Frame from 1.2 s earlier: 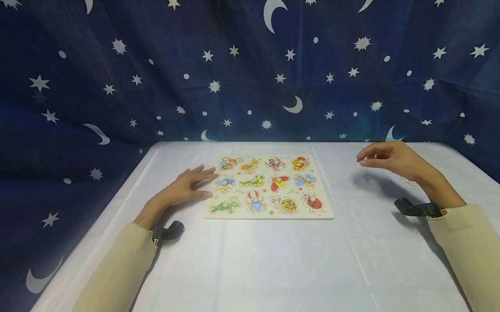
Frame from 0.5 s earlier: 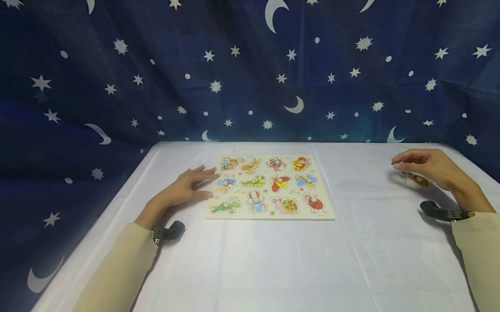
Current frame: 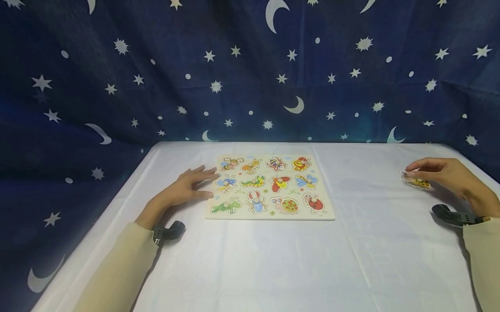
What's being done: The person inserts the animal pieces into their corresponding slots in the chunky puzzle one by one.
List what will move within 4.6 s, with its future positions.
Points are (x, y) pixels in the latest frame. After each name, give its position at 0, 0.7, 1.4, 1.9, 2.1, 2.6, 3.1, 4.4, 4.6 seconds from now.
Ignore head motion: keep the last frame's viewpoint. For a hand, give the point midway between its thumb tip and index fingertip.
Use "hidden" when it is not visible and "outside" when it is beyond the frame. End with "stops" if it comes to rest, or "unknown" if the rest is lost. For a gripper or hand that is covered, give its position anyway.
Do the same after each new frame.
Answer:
snail-shaped wooden puzzle piece: (416, 180) (415, 181) (414, 180) (409, 168) (405, 164) (392, 160) (374, 160) (335, 168) (330, 169)
right hand: (411, 172) (421, 178) (422, 177) (417, 167) (412, 163) (399, 159) (383, 159) (342, 168) (336, 170)

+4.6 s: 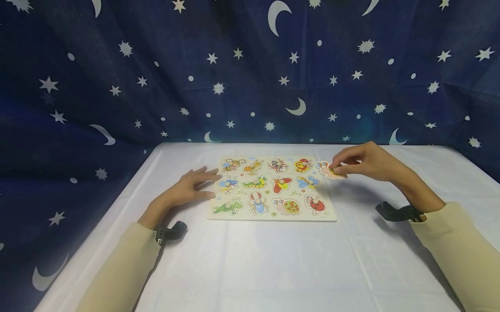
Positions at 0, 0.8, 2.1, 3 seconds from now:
snail-shaped wooden puzzle piece: (331, 171) (308, 188) (289, 204) hidden
right hand: (337, 172) (313, 188) (291, 204) unknown

